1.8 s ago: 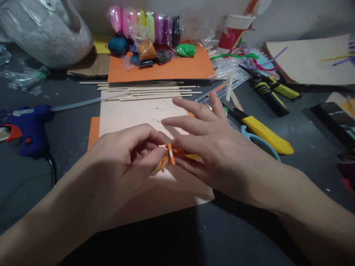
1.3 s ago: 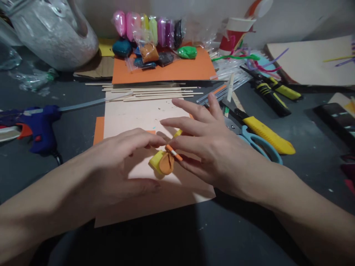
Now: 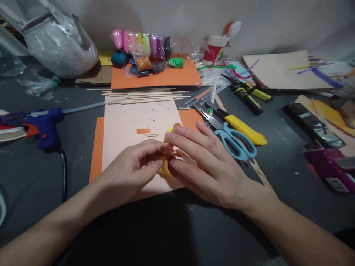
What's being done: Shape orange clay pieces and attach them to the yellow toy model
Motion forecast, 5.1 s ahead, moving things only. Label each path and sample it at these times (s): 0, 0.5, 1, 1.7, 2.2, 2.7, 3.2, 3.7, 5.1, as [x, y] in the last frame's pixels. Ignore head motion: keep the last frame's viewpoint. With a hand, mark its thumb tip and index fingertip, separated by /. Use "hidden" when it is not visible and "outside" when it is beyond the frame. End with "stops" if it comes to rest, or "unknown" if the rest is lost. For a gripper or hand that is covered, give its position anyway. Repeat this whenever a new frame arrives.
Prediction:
toy bicycle model with yellow wheels and orange clay parts: [169, 154] [174, 161] [179, 175] [183, 177] [184, 176] [187, 181] [187, 182] [188, 177] [164, 147]
left hand: [169, 160]/[179, 154] [177, 158]/[179, 162] [178, 170]/[184, 174] [182, 168]/[188, 166] [193, 165]/[197, 163] [196, 167]/[198, 170] [196, 167]/[203, 168] [195, 165]/[197, 161] [165, 153]/[169, 147]
right hand: [177, 166]/[170, 166] [181, 174]/[176, 167] [184, 177]/[181, 177] [189, 184]/[185, 167] [193, 185]/[186, 166] [194, 182]/[187, 172] [215, 200]/[186, 173] [207, 200]/[188, 151] [170, 169]/[168, 153]

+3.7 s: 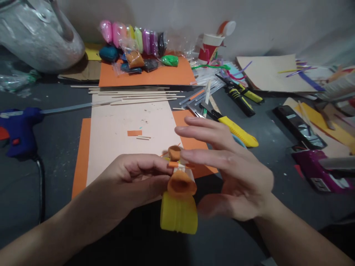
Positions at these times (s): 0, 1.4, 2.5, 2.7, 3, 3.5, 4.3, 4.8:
toy bicycle model with yellow wheels and orange clay parts: [179, 191] [156, 151] stops
left hand: [187, 176]/[189, 172] [156, 157]/[161, 151] [161, 164]/[167, 152] [161, 162]/[166, 152] [160, 163]/[167, 152] [160, 160]/[169, 152] [160, 158]/[168, 153] [159, 158]/[168, 155]
right hand: [199, 218]/[179, 161] [162, 174]/[160, 157] [174, 158]/[172, 161] [174, 156]/[171, 162] [170, 157]/[169, 156] [169, 152]/[168, 157] [178, 155]/[168, 157] [174, 157]/[169, 163]

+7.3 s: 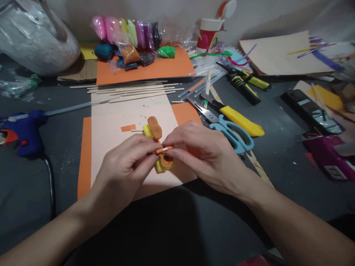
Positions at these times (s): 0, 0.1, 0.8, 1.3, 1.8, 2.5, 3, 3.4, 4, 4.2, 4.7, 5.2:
toy bicycle model with yellow wheels and orange clay parts: [159, 147] [159, 147] [159, 147] [161, 147] [156, 147] [159, 146] [163, 151] [174, 185] [181, 191] [176, 191] [171, 196] [156, 175]
left hand: [155, 152]/[166, 149] [153, 152]/[166, 150] [157, 159]/[158, 163] [155, 158]/[160, 158] [136, 149]/[141, 159] [151, 152]/[164, 149] [146, 150]/[158, 145] [151, 157]/[166, 158] [183, 169]/[177, 175] [175, 165]/[169, 175] [181, 169]/[175, 177] [161, 151]/[170, 153]
right hand: [166, 150]/[163, 151] [164, 151]/[164, 152] [162, 152]/[165, 153] [163, 150]/[163, 153] [160, 152]/[162, 153] [160, 152]/[170, 152] [163, 142]/[165, 152] [169, 153]/[176, 169] [172, 152]/[185, 178] [184, 149]/[179, 167] [184, 175]/[166, 160] [247, 90]/[230, 96]

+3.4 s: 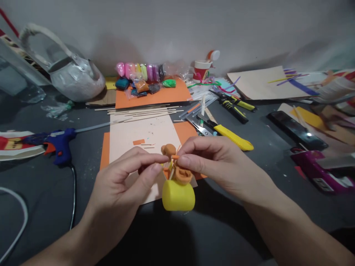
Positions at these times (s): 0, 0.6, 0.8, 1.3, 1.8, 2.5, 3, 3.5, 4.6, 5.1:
toy bicycle model with yellow wheels and orange clay parts: [176, 180] [181, 186] [178, 187] [174, 189] [163, 176] [147, 174] hidden hidden hidden hidden
yellow utility knife: [228, 135] [228, 135] [228, 135] [228, 135] [228, 135] [246, 123] [289, 94] [254, 137] [255, 148] [245, 144]
left hand: [160, 162]/[170, 163] [182, 171]/[178, 176] [177, 169]/[172, 178] [181, 170]/[177, 179] [167, 158]/[173, 161] [136, 166]/[152, 154] unknown
right hand: [173, 158]/[177, 169] [174, 158]/[184, 178] [182, 156]/[179, 170] [183, 176]/[170, 165] [226, 117]/[217, 120] unknown

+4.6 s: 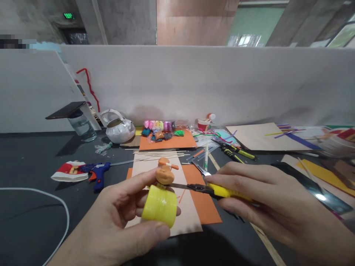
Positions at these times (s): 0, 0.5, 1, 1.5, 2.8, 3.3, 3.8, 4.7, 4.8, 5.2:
toy bicycle model with yellow wheels and orange clay parts: [162, 194] [162, 190] [161, 190] [163, 190] [169, 193] [178, 206] [182, 206] [173, 190] [174, 191] [182, 197]
yellow utility knife: [221, 191] [217, 188] [218, 194] [217, 189] [194, 196] hidden hidden [202, 201] stops
left hand: [180, 222]/[171, 174] [180, 213]/[166, 171] [182, 210]/[168, 170] [182, 210]/[167, 170] [178, 225]/[167, 189] [184, 243]/[181, 205] [187, 242]/[182, 204] [177, 219]/[173, 201] [177, 215]/[179, 203] [174, 222]/[193, 192]
right hand: [219, 198]/[207, 185] [218, 194]/[206, 182] [217, 198]/[205, 187] [217, 194]/[206, 182] [187, 190]/[184, 183] [198, 194]/[186, 192] [196, 194]/[189, 196] [209, 183]/[208, 178] [200, 187]/[198, 172] [195, 185]/[195, 189]

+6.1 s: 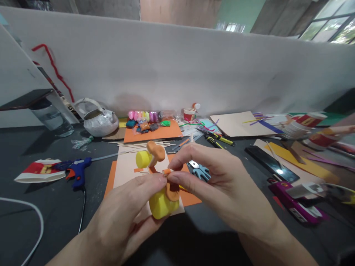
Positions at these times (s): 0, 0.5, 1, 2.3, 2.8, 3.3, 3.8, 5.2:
toy bicycle model with yellow wheels and orange clay parts: [159, 182] [159, 185] [159, 189] [156, 179] [143, 159] [149, 188] [151, 216] [137, 188]
left hand: [156, 209]/[175, 179] [156, 213]/[147, 180] [158, 218]/[158, 186] [155, 212]/[150, 173] [152, 211]/[141, 162] [96, 160]/[111, 149] [122, 179]/[142, 173] [150, 185]/[145, 175]
right hand: [167, 170]/[171, 178] [173, 188]/[167, 171] [177, 193]/[170, 187] [172, 205]/[159, 140] [148, 176]/[151, 150] [161, 163]/[157, 162] [150, 179]/[155, 185] [191, 184]/[191, 188]

